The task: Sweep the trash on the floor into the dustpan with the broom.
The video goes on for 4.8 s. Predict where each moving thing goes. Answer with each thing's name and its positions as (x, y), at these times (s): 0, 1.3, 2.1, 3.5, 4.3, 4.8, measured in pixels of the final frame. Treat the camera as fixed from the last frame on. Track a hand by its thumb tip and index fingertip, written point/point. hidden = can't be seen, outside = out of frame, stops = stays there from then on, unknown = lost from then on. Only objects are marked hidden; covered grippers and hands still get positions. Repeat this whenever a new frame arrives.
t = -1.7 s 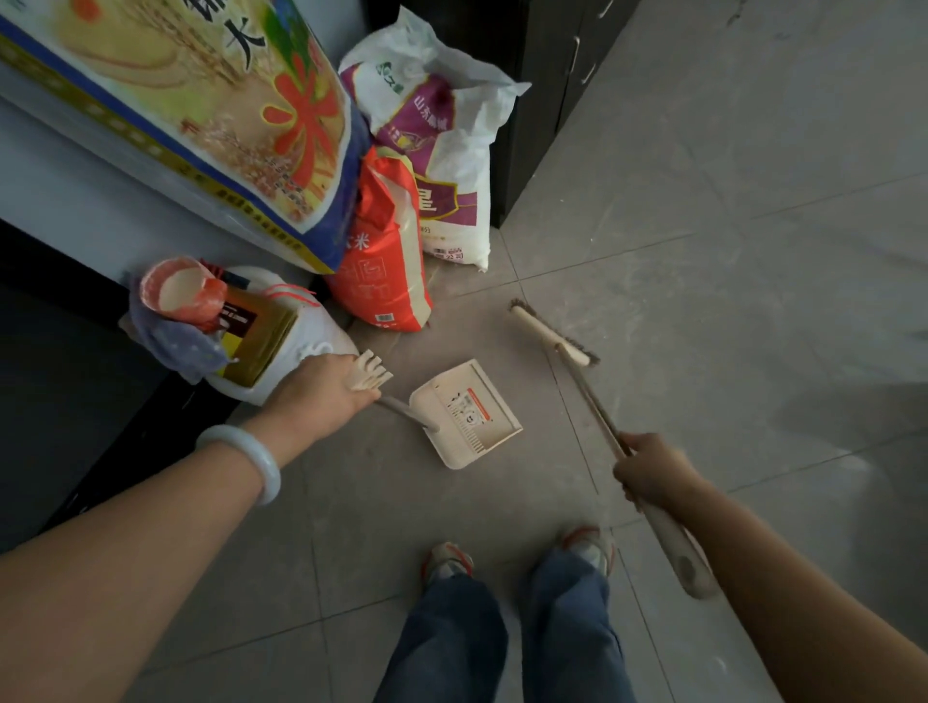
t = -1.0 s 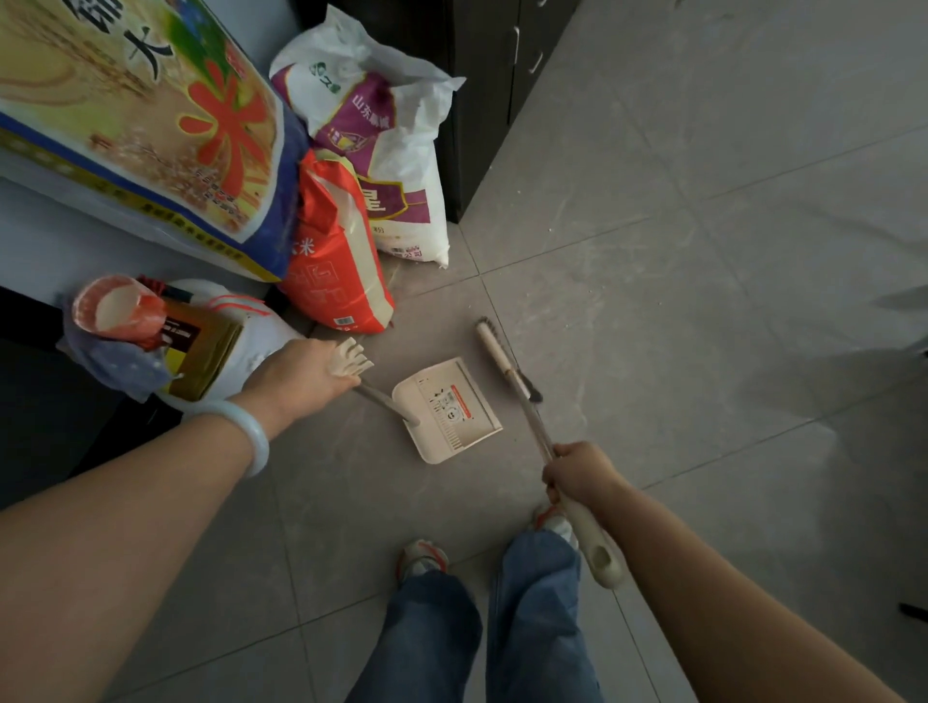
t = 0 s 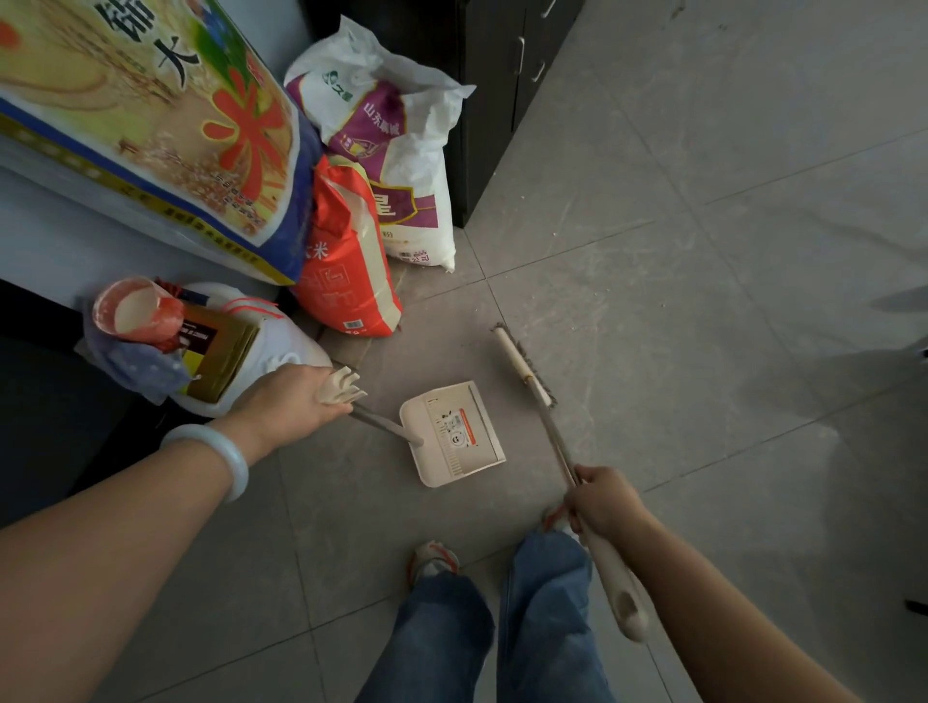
beige long-handled dustpan: (452, 433) (419, 334) (469, 332) (532, 309) (612, 254) (604, 223)
beige broom with metal shaft: (563, 457) (542, 347) (608, 336) (626, 349) (732, 296) (685, 288)
left hand: (352, 400)/(340, 386) (333, 304)/(314, 303) (396, 296)/(377, 285) (478, 249)/(464, 246) (560, 210)/(538, 206) (558, 159)/(529, 156)
right hand: (571, 505)/(560, 491) (575, 374)/(551, 358) (630, 364)/(613, 351) (645, 379)/(632, 379) (757, 333)/(737, 324) (715, 321)/(691, 305)

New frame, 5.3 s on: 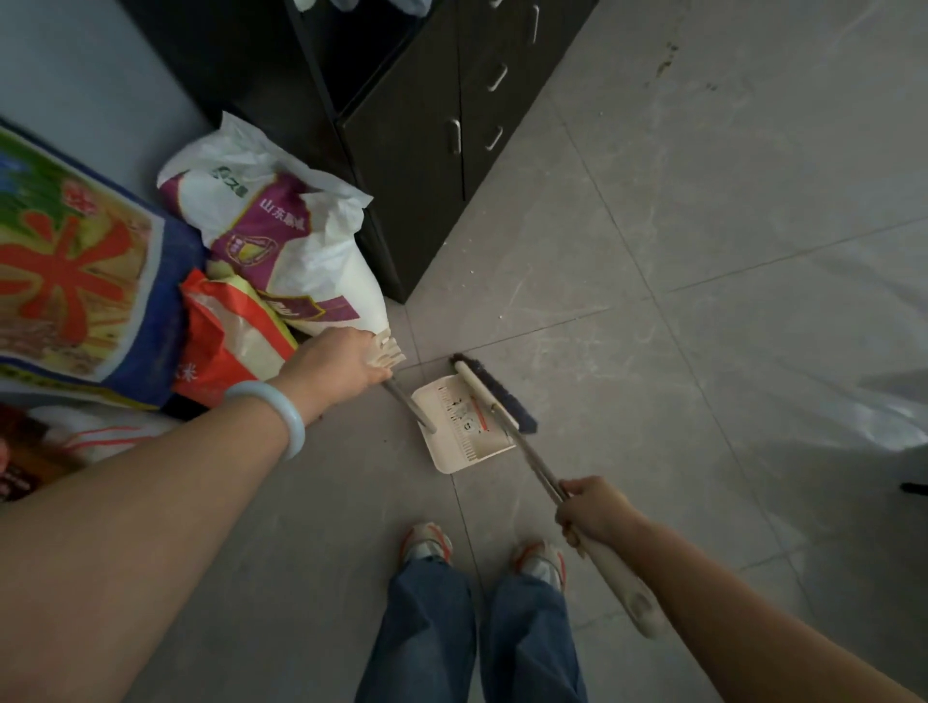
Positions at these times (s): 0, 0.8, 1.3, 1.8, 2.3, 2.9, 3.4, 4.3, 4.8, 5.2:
beige long-handled dustpan: (463, 423) (411, 364) (406, 336) (398, 338) (397, 358) (356, 391) (340, 402) (349, 426) (343, 442) (338, 448)
beige broom with metal shaft: (545, 478) (528, 381) (512, 297) (489, 315) (512, 383) (480, 355) (502, 378) (487, 397) (504, 419) (472, 450)
left hand: (392, 370)/(372, 361) (316, 322)/(296, 322) (317, 309)/(296, 306) (314, 304)/(289, 306) (320, 313)/(302, 315) (262, 379)/(242, 381) (242, 369)/(217, 371) (236, 406)/(222, 396) (227, 437)/(213, 425) (223, 440)/(209, 424)
right hand: (568, 525)/(551, 514) (556, 412)/(540, 396) (524, 340)/(522, 320) (506, 350)/(508, 344) (549, 422)/(528, 397) (504, 386)/(496, 382) (542, 398)/(515, 387) (518, 423)/(507, 423) (538, 454)/(517, 424) (506, 483)/(490, 453)

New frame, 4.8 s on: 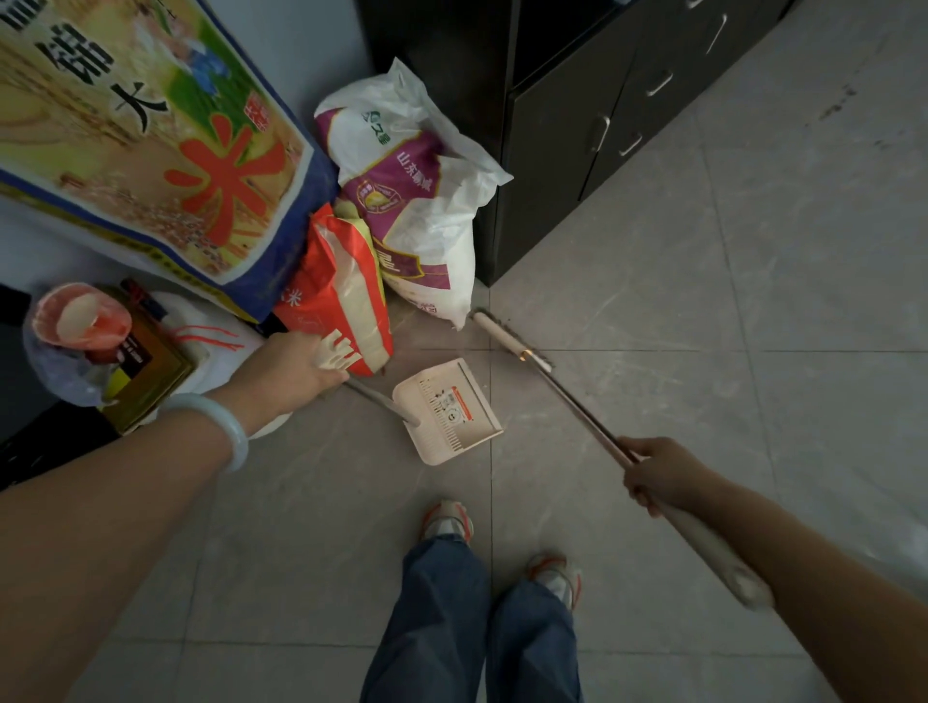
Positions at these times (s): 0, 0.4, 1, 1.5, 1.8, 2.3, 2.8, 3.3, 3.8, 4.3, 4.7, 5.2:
beige long-handled dustpan: (447, 412) (441, 416) (443, 416) (441, 394) (446, 384) (458, 353) (547, 326) (632, 305) (665, 319) (661, 315) (667, 309) (668, 308)
beige broom with metal shaft: (603, 438) (565, 458) (556, 464) (538, 458) (596, 426) (587, 450) (621, 414) (765, 378) (736, 394) (702, 380) (749, 354) (732, 351)
left hand: (348, 375)/(336, 359) (344, 377)/(333, 358) (350, 372)/(335, 359) (359, 345)/(345, 334) (350, 341)/(341, 320) (372, 316)/(355, 312) (488, 287)/(480, 277) (608, 287)/(567, 267) (611, 269)/(596, 253) (611, 261)/(617, 222) (610, 266)/(631, 220) (612, 252)/(632, 212)
right hand: (634, 484)/(613, 446) (596, 503)/(580, 466) (586, 506)/(569, 481) (565, 503)/(549, 485) (620, 478)/(604, 446) (616, 515)/(595, 467) (639, 467)/(628, 456) (777, 425)/(758, 407) (773, 452)/(746, 424) (723, 423)/(704, 417) (761, 398)/(756, 392) (768, 394)/(747, 385)

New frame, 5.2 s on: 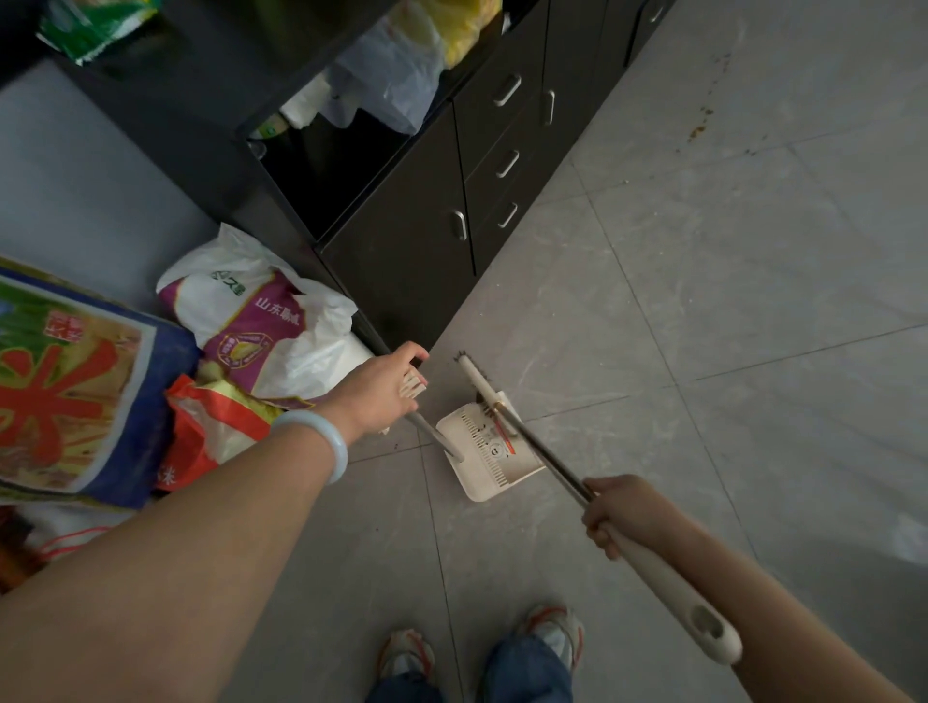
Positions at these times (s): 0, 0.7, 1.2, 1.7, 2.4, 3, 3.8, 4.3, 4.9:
beige long-handled dustpan: (489, 448) (482, 422) (463, 381) (491, 335) (469, 305) (456, 307) (473, 289) (474, 281) (485, 288)
beige broom with metal shaft: (566, 478) (595, 454) (547, 416) (590, 353) (571, 247) (569, 285) (589, 251) (630, 282) (610, 322)
left hand: (417, 403)/(428, 357) (410, 381)/(411, 342) (409, 333)/(412, 295) (431, 303)/(428, 264) (391, 291)/(376, 261) (384, 279)/(367, 247) (412, 251)/(395, 221) (413, 237)/(394, 204) (412, 250)/(395, 211)
right hand: (600, 532)/(592, 510) (619, 508)/(614, 479) (571, 464)/(560, 445) (591, 378)/(586, 384) (583, 269)/(581, 268) (599, 303)/(585, 301) (618, 270)/(610, 277) (689, 288)/(651, 282) (657, 356)/(632, 336)

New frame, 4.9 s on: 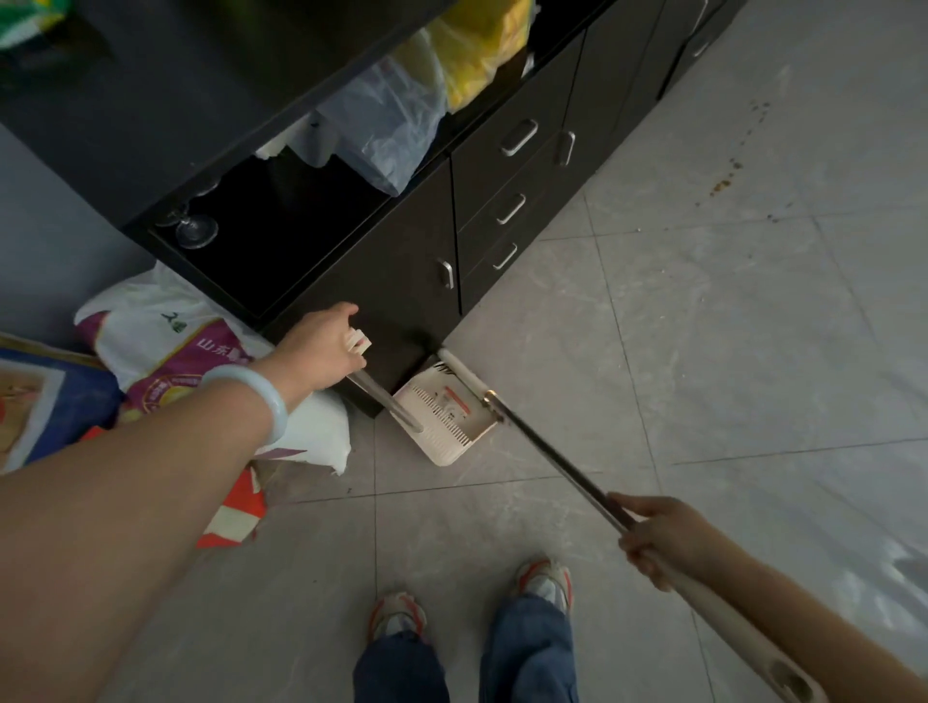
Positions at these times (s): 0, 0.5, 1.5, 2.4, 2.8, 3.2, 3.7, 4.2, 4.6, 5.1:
beige long-handled dustpan: (447, 413) (474, 458) (555, 451) (599, 417) (606, 415) (650, 367) (663, 348) (649, 318) (704, 274) (732, 257)
beige broom with metal shaft: (586, 487) (577, 541) (678, 551) (704, 478) (709, 478) (795, 411) (754, 411) (761, 396) (793, 346) (846, 316)
left hand: (364, 360)/(353, 303) (391, 406)/(397, 344) (489, 384)/(507, 325) (547, 349)/(561, 289) (543, 347)/(554, 286) (598, 301)/(605, 243) (621, 282)/(631, 226) (615, 266)/(624, 215) (670, 226)/(681, 176) (670, 210)/(679, 162)
right hand: (633, 557)/(609, 507) (593, 600)/(588, 593) (716, 643)/(700, 577) (707, 530)/(700, 495) (741, 545)/(727, 501) (799, 449)/(791, 449) (779, 462)/(763, 429) (796, 445)/(777, 418) (796, 376)/(787, 375) (862, 352)/(839, 340)

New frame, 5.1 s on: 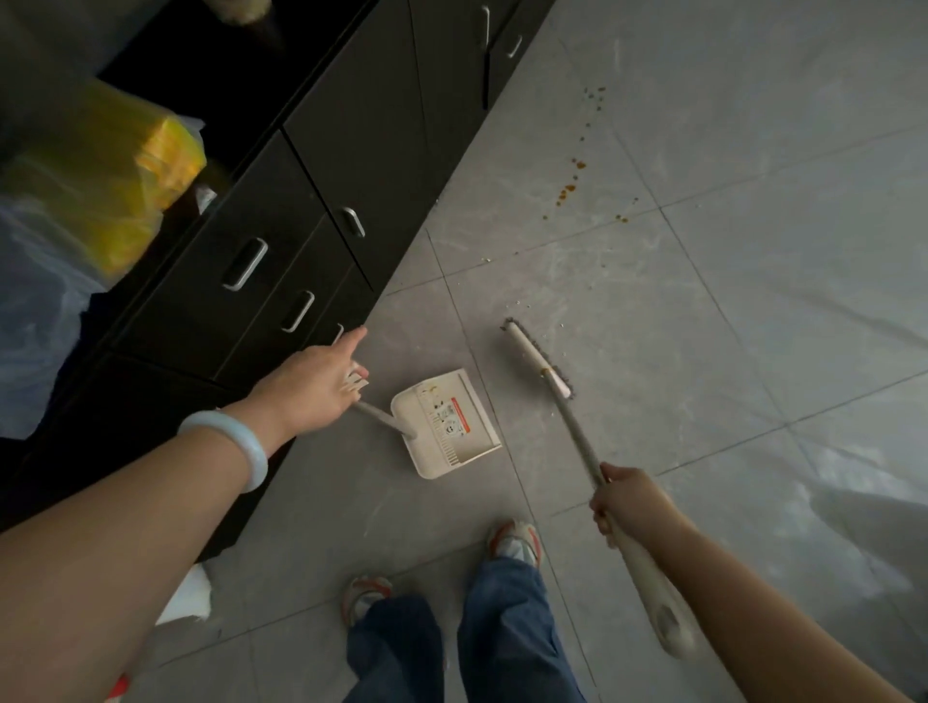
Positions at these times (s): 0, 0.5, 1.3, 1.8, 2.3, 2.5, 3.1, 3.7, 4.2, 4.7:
beige long-handled dustpan: (447, 423) (437, 425) (458, 388) (480, 384) (475, 392) (477, 391) (409, 384) (344, 378) (325, 393) (322, 416)
beige broom with metal shaft: (587, 457) (532, 472) (618, 370) (597, 433) (575, 449) (595, 419) (556, 342) (457, 319) (471, 371) (466, 426)
left hand: (361, 389)/(366, 321) (353, 387)/(358, 318) (395, 353)/(389, 287) (419, 334)/(412, 269) (418, 343)/(410, 279) (421, 346)/(413, 280) (307, 378)/(279, 312) (244, 370)/(208, 307) (237, 374)/(203, 312) (235, 397)/(203, 339)
right hand: (598, 508)/(585, 484) (553, 533)/(544, 495) (630, 409)/(623, 398) (643, 490)/(624, 447) (612, 503)/(595, 471) (616, 467)/(607, 433) (584, 391)/(577, 362) (480, 339)/(476, 337) (510, 408)/(489, 387) (517, 470)/(490, 432)

